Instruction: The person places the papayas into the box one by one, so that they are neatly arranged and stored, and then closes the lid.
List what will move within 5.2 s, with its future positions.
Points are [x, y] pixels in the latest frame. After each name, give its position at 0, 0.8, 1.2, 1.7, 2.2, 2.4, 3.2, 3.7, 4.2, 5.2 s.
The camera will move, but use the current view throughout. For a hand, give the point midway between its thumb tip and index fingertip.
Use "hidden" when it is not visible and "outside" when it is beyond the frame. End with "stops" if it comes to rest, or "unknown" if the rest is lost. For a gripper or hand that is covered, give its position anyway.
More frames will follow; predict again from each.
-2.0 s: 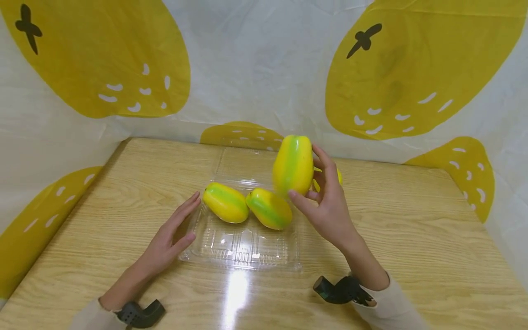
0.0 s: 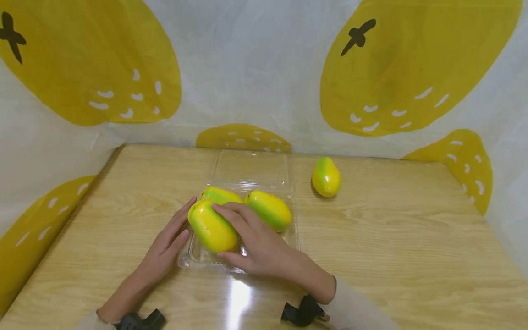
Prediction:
yellow-green papaya: [214, 226] [213, 236] stops
yellow-green papaya: [269, 210] [269, 210] [269, 210] [269, 210] [269, 210] [269, 210] [266, 225] [263, 211] [262, 210] hidden
right hand: [220, 233] [218, 240] [218, 240] [222, 234] [233, 226] [244, 219] [266, 216] [266, 208] [267, 208] unknown

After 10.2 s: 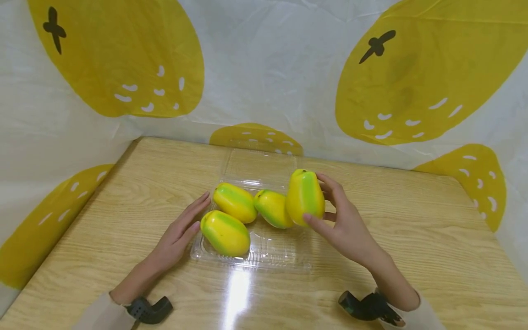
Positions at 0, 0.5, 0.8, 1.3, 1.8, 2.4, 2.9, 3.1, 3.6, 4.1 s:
yellow-green papaya: [305, 197] [294, 207] [287, 213] [279, 227] [274, 234] [271, 238] stops
right hand: [315, 196] [303, 207] [296, 216] [286, 228] [279, 237] [275, 242] [273, 242] [273, 241] [282, 228] unknown

